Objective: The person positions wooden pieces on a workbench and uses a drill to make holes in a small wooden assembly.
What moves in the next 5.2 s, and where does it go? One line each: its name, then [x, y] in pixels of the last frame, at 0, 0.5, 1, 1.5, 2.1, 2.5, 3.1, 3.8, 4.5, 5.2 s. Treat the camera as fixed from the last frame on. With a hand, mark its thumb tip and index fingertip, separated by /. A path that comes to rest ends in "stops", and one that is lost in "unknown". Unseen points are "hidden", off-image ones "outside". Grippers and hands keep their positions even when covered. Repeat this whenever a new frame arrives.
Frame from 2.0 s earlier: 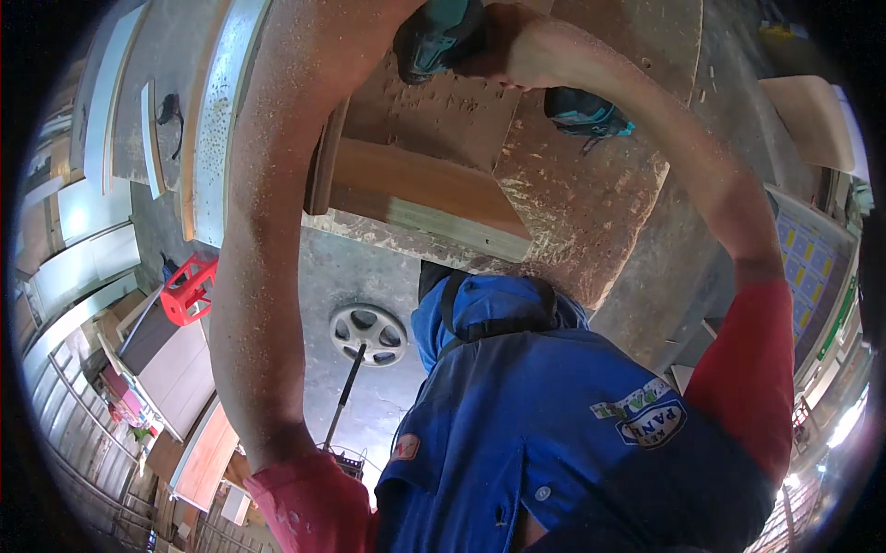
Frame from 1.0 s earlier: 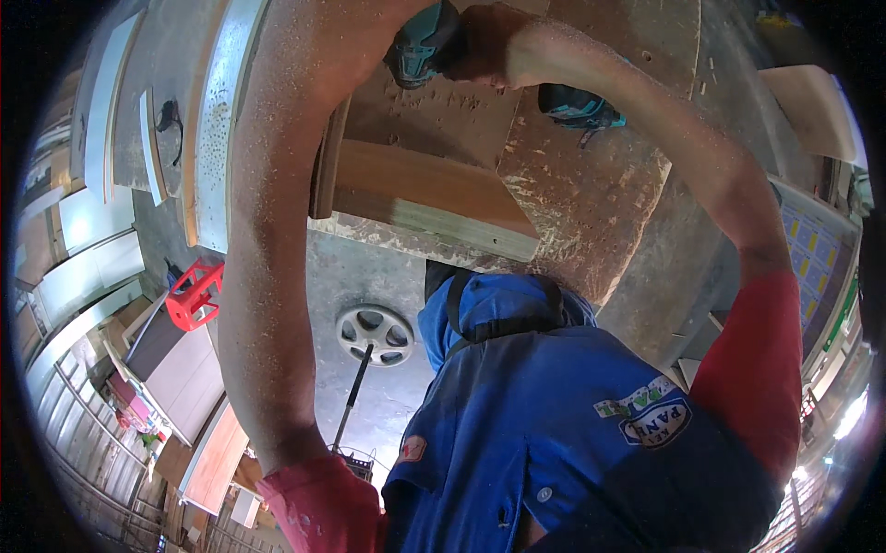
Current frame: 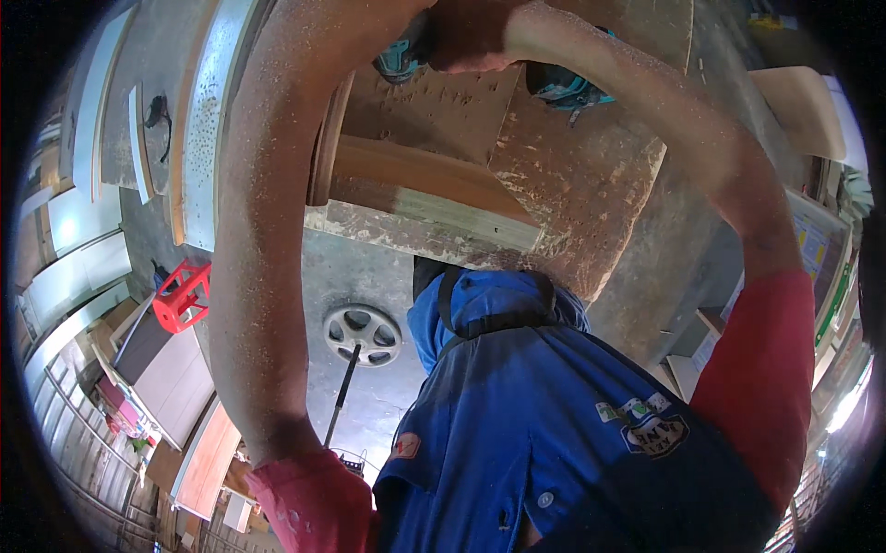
teal cordless drill: [401, 53] [403, 54] [382, 61] [397, 66] [479, 48] [619, 148] [581, 139] hidden hidden hidden
short white-faced wood strip: [140, 142] [140, 142] [140, 142] [140, 142] [140, 142] [140, 142] [140, 142] [142, 143] [155, 127] [211, 203]
right hand: [454, 56]/[469, 55] [474, 60]/[476, 55] [461, 61]/[472, 56] [460, 60]/[476, 63] [501, 74]/[514, 59] [607, 172]/[631, 148] [591, 167]/[601, 153] [352, 230]/[352, 225] [531, 269]/[530, 260] [539, 221]/[533, 194]

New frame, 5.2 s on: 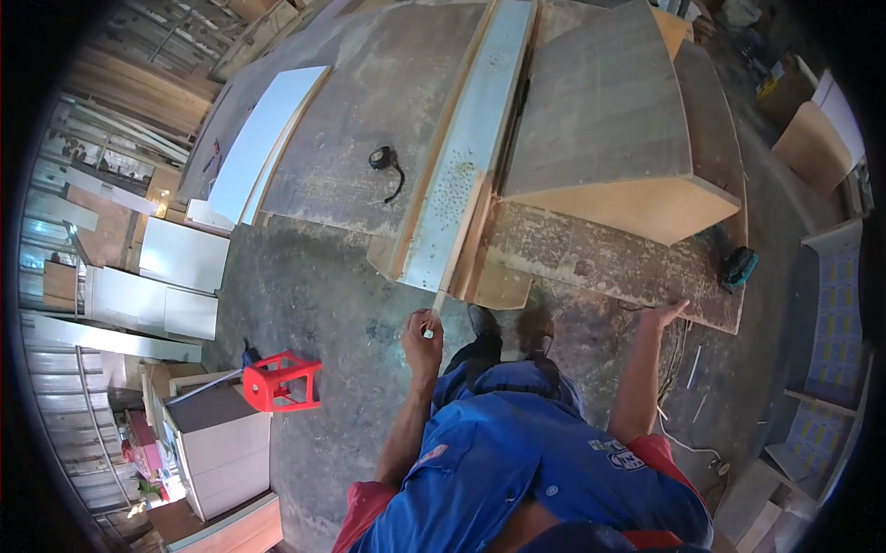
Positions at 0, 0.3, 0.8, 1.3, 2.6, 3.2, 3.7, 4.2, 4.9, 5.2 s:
short white-faced wood strip: [458, 246] [463, 244] [466, 233] [463, 225] [524, 181] [527, 174] [531, 164] [534, 156] [528, 158] [515, 180]
left hand: [434, 317]/[431, 313] [439, 312]/[434, 311] [439, 299]/[435, 278] [439, 283]/[440, 269] [515, 264]/[514, 216] [519, 250]/[517, 203] [522, 237]/[520, 197] [525, 224]/[523, 186] [520, 229]/[523, 197] [509, 272]/[512, 234]
right hand: [689, 296]/[676, 285] [694, 302]/[681, 300] [700, 302]/[692, 303] [700, 304]/[691, 306] [522, 178]/[536, 155] [527, 169]/[541, 147] [531, 156]/[543, 134] [535, 147]/[546, 127] [531, 159]/[542, 137] [506, 210]/[515, 186]

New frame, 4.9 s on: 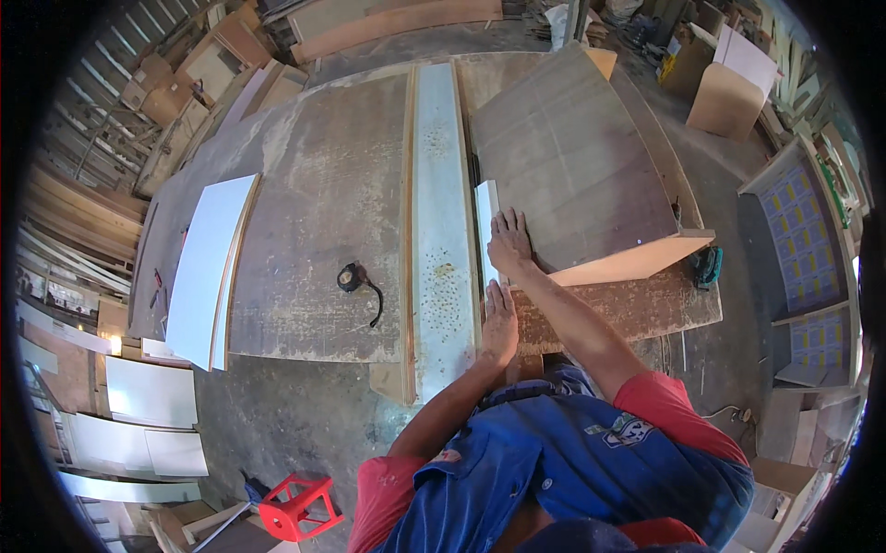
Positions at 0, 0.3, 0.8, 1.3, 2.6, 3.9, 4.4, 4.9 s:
short white-faced wood strip: [489, 238] [486, 266] [506, 315] [463, 368] [463, 376] [505, 416] [584, 409] [568, 394]
left hand: [505, 312]/[501, 281] [507, 354]/[500, 319] [447, 328]/[423, 298] [387, 344]/[344, 308] [473, 389]/[459, 355] [444, 442]/[416, 414] [435, 435]/[427, 421] [472, 512]/[468, 511]
right hand: [491, 238]/[496, 213] [488, 299]/[489, 273] [533, 333]/[519, 332] [504, 369]/[481, 365] [627, 314]/[628, 314] [575, 410]/[588, 383] [604, 459]/[601, 455] [626, 469]/[628, 468]

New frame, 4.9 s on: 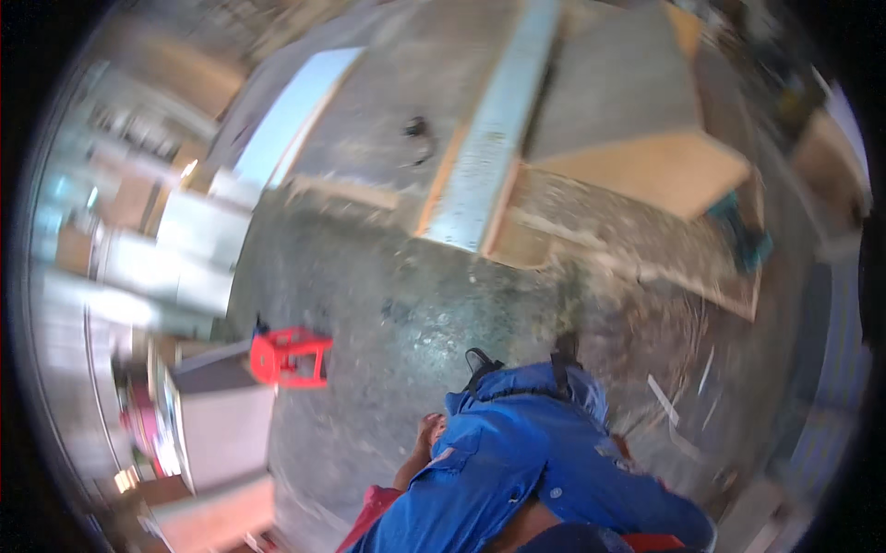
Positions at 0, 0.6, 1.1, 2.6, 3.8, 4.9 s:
short white-faced wood strip: [569, 315] [563, 304] [520, 320] hidden hidden hidden
large white laminated panel: [291, 113] [291, 113] [291, 113] [291, 113] [291, 113] [288, 137]
black tape measure: [415, 129] [415, 129] [415, 129] [415, 129] [419, 116] [315, 140]
left hand: [437, 418]/[434, 416] [455, 414]/[453, 412] [385, 403]/[388, 398] [442, 397]/[443, 392] [346, 344]/[349, 343] [251, 175]/[253, 171]
right hand: [601, 438]/[604, 438] [577, 314]/[578, 317] [535, 334]/[539, 339] [553, 321]/[548, 323] [424, 115]/[438, 108] [274, 205]/[283, 204]

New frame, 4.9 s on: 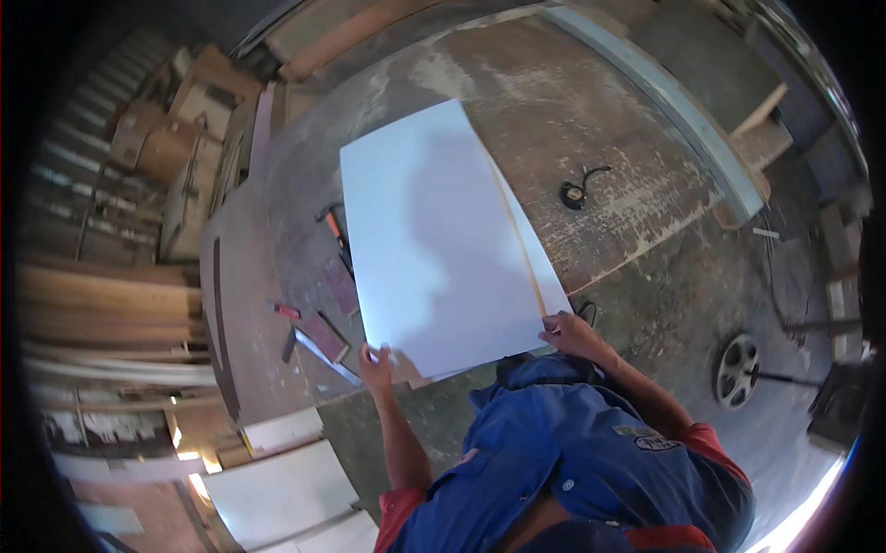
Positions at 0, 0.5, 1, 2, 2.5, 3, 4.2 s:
large white laminated panel: [436, 242] [448, 247] [536, 265] [594, 189] [633, 159] [702, 82] [784, 111]
long white tray with screws: [667, 100] [667, 100] [667, 100] [667, 100] [667, 100] hidden [711, 106]
left hand: [381, 344]/[368, 339] [348, 334]/[355, 342] [413, 397]/[420, 392] [448, 214]/[460, 206] [486, 164]/[486, 156] [652, 160]/[634, 120] [715, 159]/[708, 147]
right hand: [542, 331]/[546, 322] [572, 327]/[558, 310] [707, 301]/[680, 266] [738, 244]/[717, 243] [773, 217]/[749, 204] [790, 149]/[769, 135] unknown

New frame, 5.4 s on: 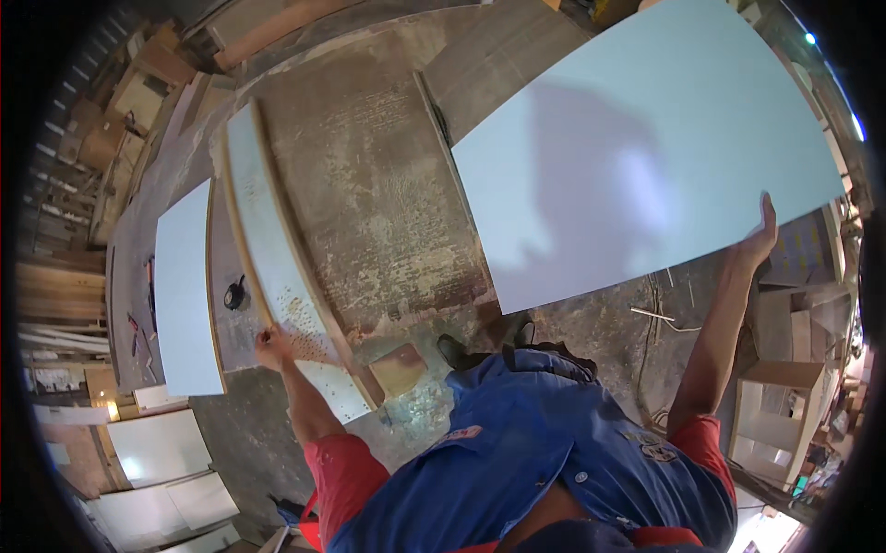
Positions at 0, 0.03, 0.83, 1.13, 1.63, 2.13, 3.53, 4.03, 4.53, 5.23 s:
large white laminated panel: [644, 159] [648, 158] [634, 155] [639, 163] [644, 173] [624, 145] [631, 138] [639, 134] [647, 151] [636, 166]
left hand: [272, 320]/[267, 324] [270, 321]/[265, 325] [515, 218]/[495, 186] [524, 222]/[492, 184] [510, 233]/[485, 191] [515, 233]/[493, 201] [492, 263]/[477, 202] [496, 253]/[483, 196] [501, 253]/[486, 209] [522, 264]/[498, 221]
right hand: [767, 198]/[759, 185] [767, 193]/[758, 181] [750, 187]/[746, 179] [751, 188]/[751, 182] [743, 182]/[743, 177] [647, 262]/[635, 262] [645, 232]/[632, 227] [619, 258]/[623, 255] [678, 245]/[720, 237] [701, 199]/[714, 191]

